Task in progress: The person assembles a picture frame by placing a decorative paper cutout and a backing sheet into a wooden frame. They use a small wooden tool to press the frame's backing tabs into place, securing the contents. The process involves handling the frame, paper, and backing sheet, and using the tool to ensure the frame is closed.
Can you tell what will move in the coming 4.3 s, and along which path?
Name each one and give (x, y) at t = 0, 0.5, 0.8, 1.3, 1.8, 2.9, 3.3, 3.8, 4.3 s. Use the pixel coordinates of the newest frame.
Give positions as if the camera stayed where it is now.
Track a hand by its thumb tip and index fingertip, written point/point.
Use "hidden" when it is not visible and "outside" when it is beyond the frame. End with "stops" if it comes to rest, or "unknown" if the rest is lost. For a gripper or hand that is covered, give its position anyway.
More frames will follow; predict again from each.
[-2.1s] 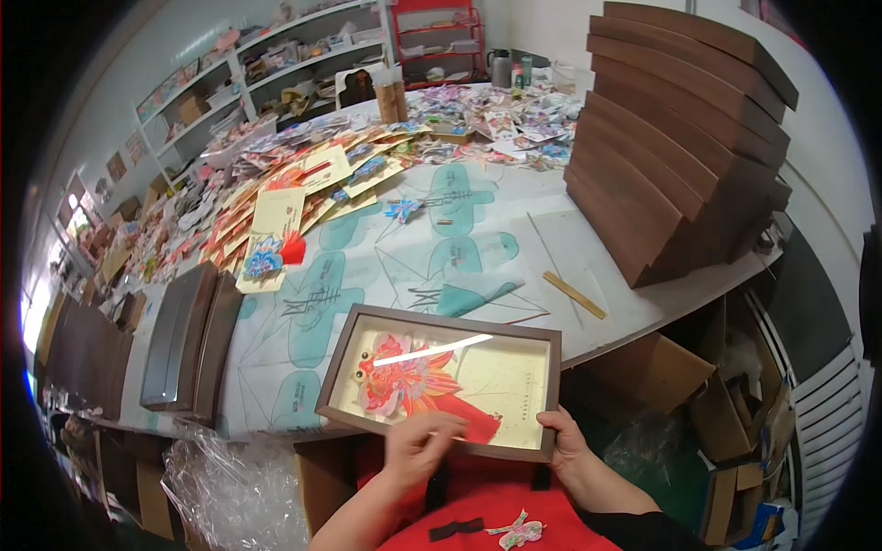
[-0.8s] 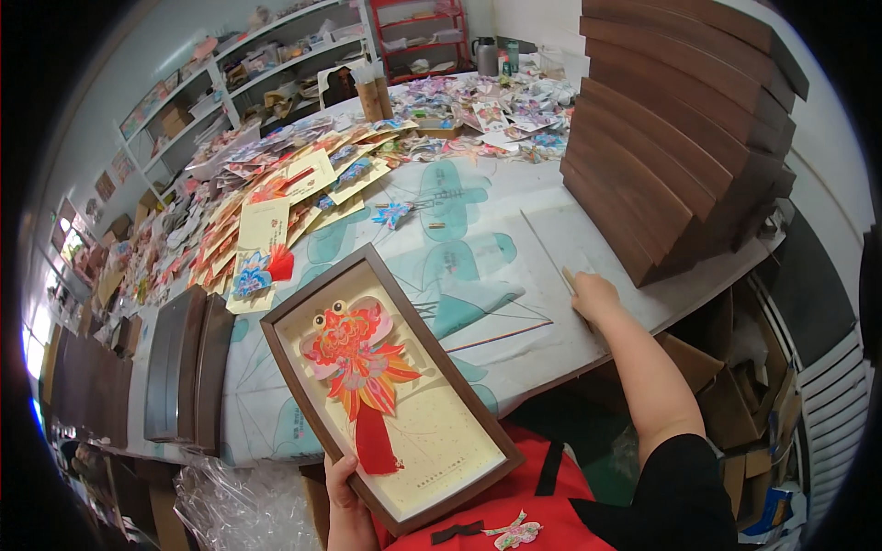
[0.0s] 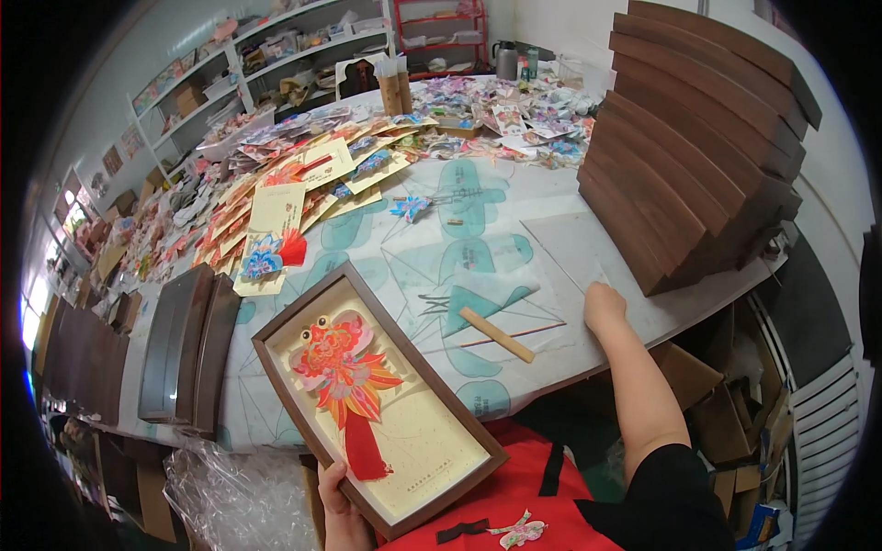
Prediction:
wooden frame with red goldfish cutout: (375, 395) (402, 382) (440, 351) (527, 287) (583, 252) (573, 246) stops
long thin metal blade: (554, 262) hidden hidden hidden (508, 317) stops
clear plastic wrap: hidden hidden hidden hidden hidden (228, 472) (247, 494) (225, 447) (213, 464)
left hand: (341, 466)/(343, 428) (354, 451)/(368, 415) (384, 407)/(403, 375) (474, 372)/(463, 329) (392, 402)/(388, 380) (401, 546)/(406, 543) (361, 483)/(367, 481) (368, 503)/(376, 500) (240, 473)/(235, 460)
right hand: (593, 300)/(594, 298) (497, 350)/(496, 330) (554, 368)/(500, 369) (596, 350)/(578, 333) (619, 291)/(614, 288) (524, 357)/(529, 361) (517, 375)/(519, 378) (507, 354)/(515, 360) (510, 341)/(517, 345)

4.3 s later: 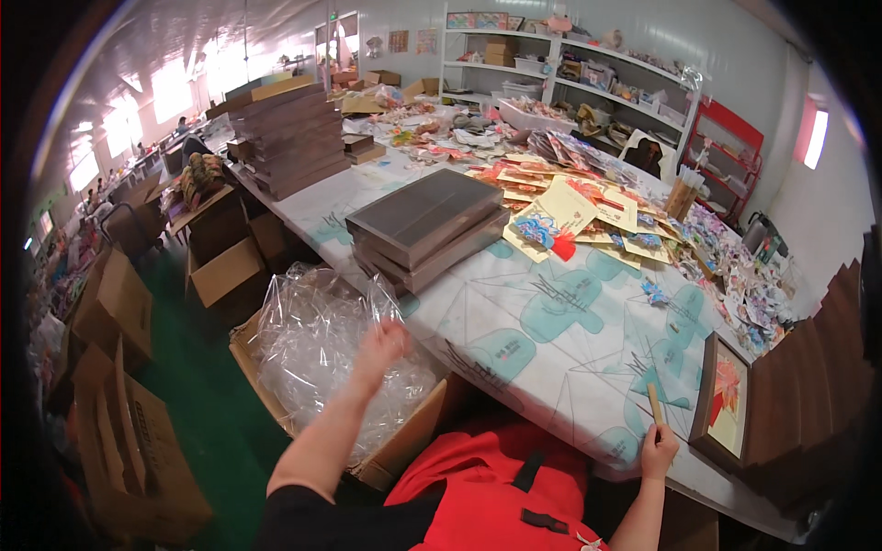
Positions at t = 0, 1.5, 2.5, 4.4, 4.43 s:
long thin metal blade: (659, 412) (659, 412) (658, 400) (615, 366) (615, 366)
empty wooden frame with glass: (425, 214) (415, 207) (528, 267) (569, 340) (569, 340)
black backing board with stand: (423, 207) (411, 200) (528, 263) (571, 337) (571, 337)
clear plastic wrap: (423, 209) (412, 204) (526, 265) (569, 341) (569, 341)
left hand: (402, 337)/(403, 326) (347, 214)/(344, 223) (421, 236)/(437, 237) (528, 352)/(537, 337) (528, 352)/(537, 337)
right hand: (654, 426)/(654, 432) (646, 428)/(647, 437) (661, 432)/(666, 428) (572, 362)/(565, 373) (572, 362)/(565, 372)

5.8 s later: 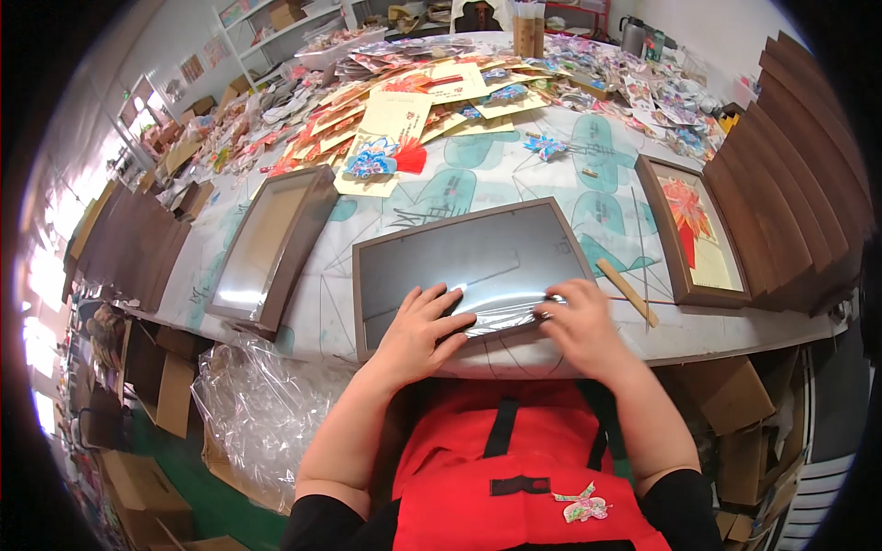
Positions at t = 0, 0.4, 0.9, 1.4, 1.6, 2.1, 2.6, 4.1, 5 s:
empty wooden frame with glass: (473, 275) (473, 274) (474, 272) (479, 269) (470, 274) (461, 298) (460, 298) (436, 276) (601, 124)
black backing board with stand: (473, 273) (473, 270) (475, 268) (485, 269) (470, 271) (461, 296) (459, 296) (439, 265) hidden
clear plastic wrap: (485, 292) (489, 288) (507, 272) (511, 239) (420, 249) (288, 336) (361, 329) (375, 371) (411, 310)
left hand: (462, 339)/(470, 318) (473, 330)/(482, 309) (492, 307)/(498, 275) (492, 228)/(499, 207) (377, 216)/(369, 198) (217, 389)/(207, 376) (392, 328)/(384, 316) (421, 364)/(415, 345) (405, 380)/(408, 379)
right hand: (554, 323)/(551, 305) (507, 327)/(513, 292) (566, 269)/(575, 264) (580, 271)/(576, 251) (583, 271)/(576, 250) (585, 271)/(574, 254) (503, 336)/(506, 299) (495, 363)/(495, 277) (657, 169)/(667, 156)

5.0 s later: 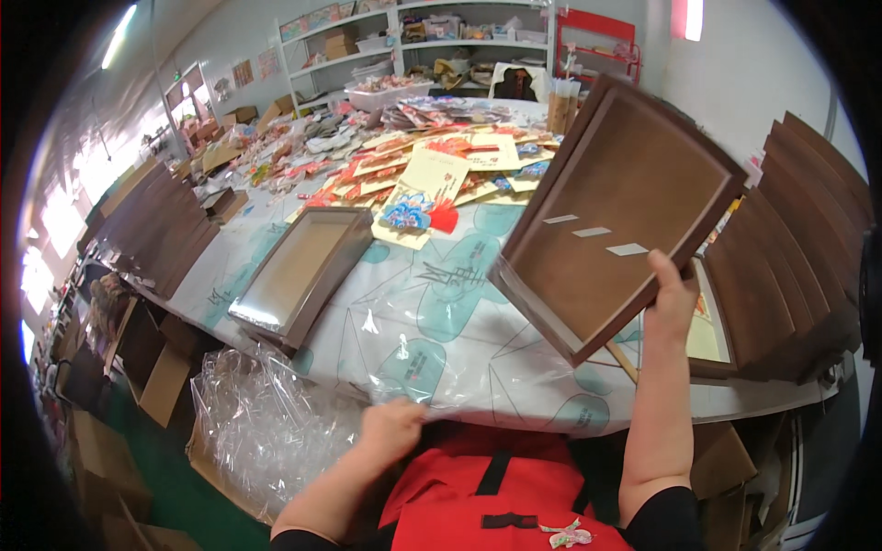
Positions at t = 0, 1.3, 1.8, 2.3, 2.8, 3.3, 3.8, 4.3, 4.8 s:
flat wooden tool: (622, 361) (622, 361) (615, 351) (647, 323) (509, 349) (494, 354) (516, 352) (578, 316) (572, 380)
empty wooden frame with glass: (617, 214) (471, 338) (471, 342) (491, 319) (489, 321) (488, 323) (488, 320) (520, 324) (539, 312)
black backing board with stand: hidden (471, 338) (471, 342) (491, 316) (489, 319) (488, 321) (488, 318) (520, 322) (539, 312)
clear plastic wrap: (434, 351) (273, 379) (280, 389) hidden hidden hidden hidden hidden hidden
left hand: (414, 414)/(417, 414) (289, 387)/(287, 375) (408, 397)/(377, 357) (423, 350)/(425, 329) (460, 382)/(457, 367) (481, 377)/(477, 353) (462, 364)/(458, 345) (468, 423)/(474, 399) (528, 404)/(547, 374)
right hand: (659, 254)/(669, 243) (507, 376)/(491, 365) (620, 361)/(626, 352) (655, 330)/(650, 329) (511, 348)/(530, 350) (498, 356)/(518, 354) (524, 356)/(534, 357) (580, 323)/(584, 325) (579, 381)/(592, 387)

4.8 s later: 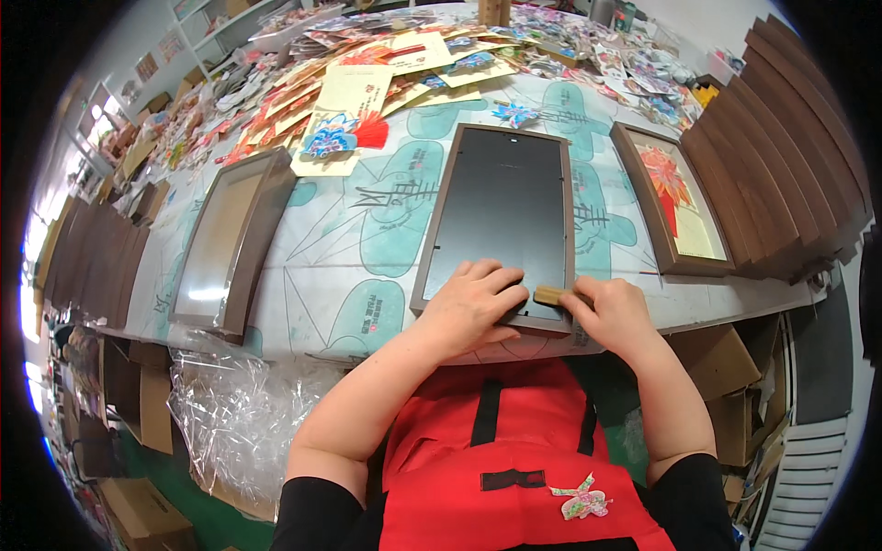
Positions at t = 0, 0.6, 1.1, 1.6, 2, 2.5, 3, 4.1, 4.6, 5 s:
flat wooden tool: (557, 298) (549, 308) (572, 286) (461, 251) (450, 249) (496, 213) (453, 189) (483, 170) (559, 198) (534, 210)
empty wooden frame with glass: (500, 220) (502, 220) (506, 221) (502, 219) (502, 219) (496, 249) (496, 252) (497, 255) (503, 260) (501, 265)
black backing board with stand: (500, 220) (502, 220) (506, 221) (502, 217) (500, 210) (496, 249) (496, 252) (497, 255) (503, 260) (501, 265)
left hand: (509, 334)/(525, 295) (520, 335)/(523, 301) (477, 287)/(464, 243) (434, 268)/(426, 241) (440, 272)/(429, 243) (437, 325)/(422, 286) (449, 240)/(431, 212) (446, 244)/(429, 215) (440, 246)/(425, 213) (446, 273)/(431, 235)
right hand: (566, 298)/(581, 302) (556, 313)/(570, 310) (575, 307)/(571, 281) (477, 256)/(462, 249) (469, 258)/(458, 252) (505, 223)/(492, 209) (468, 197)/(455, 192) (495, 183)/(492, 175) (563, 208)/(559, 186) (541, 226)/(538, 211)

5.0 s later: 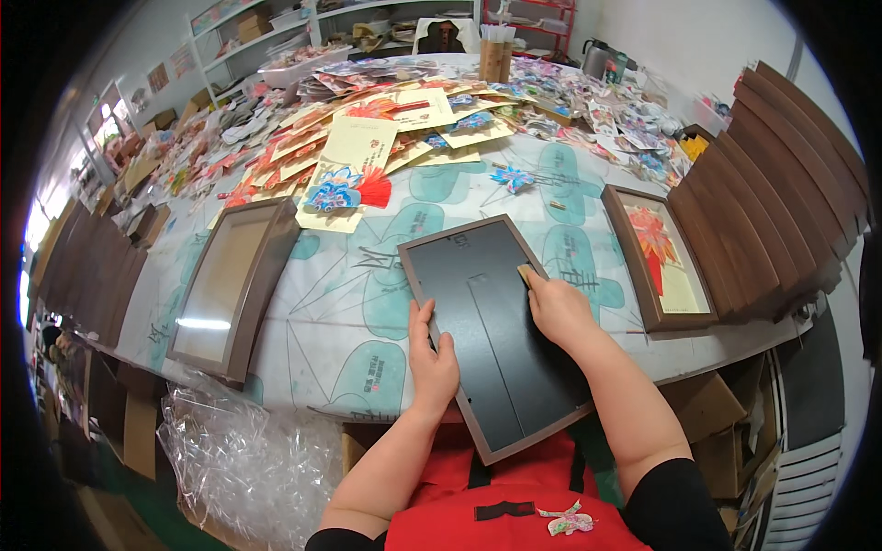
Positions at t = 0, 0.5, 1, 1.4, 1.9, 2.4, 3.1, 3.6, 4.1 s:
flat wooden tool: (528, 277) (524, 273) (585, 290) (598, 319) stops
empty wooden frame with glass: (496, 331) (488, 335) (488, 316) (485, 320) (478, 321) (476, 324) (470, 328) (471, 322) (476, 320)
black backing board with stand: (496, 331) (488, 335) (488, 316) (485, 320) (478, 321) (476, 324) (470, 328) (489, 322) (492, 320)
left hand: (444, 338)/(431, 301) (445, 340)/(444, 309) (423, 309)/(409, 282) (429, 361)/(412, 336) (414, 281)/(399, 269) (415, 251)/(405, 247) (477, 266)/(473, 237) (517, 439)/(524, 420) (476, 355)/(459, 331)
right hand: (534, 292)/(531, 278) (531, 289)/(531, 272) (584, 299)/(587, 281) (542, 321)/(557, 331) (524, 271)/(541, 281) (528, 265)/(536, 275) (520, 267)/(529, 273) (521, 260)/(530, 268) (524, 261)/(532, 268)

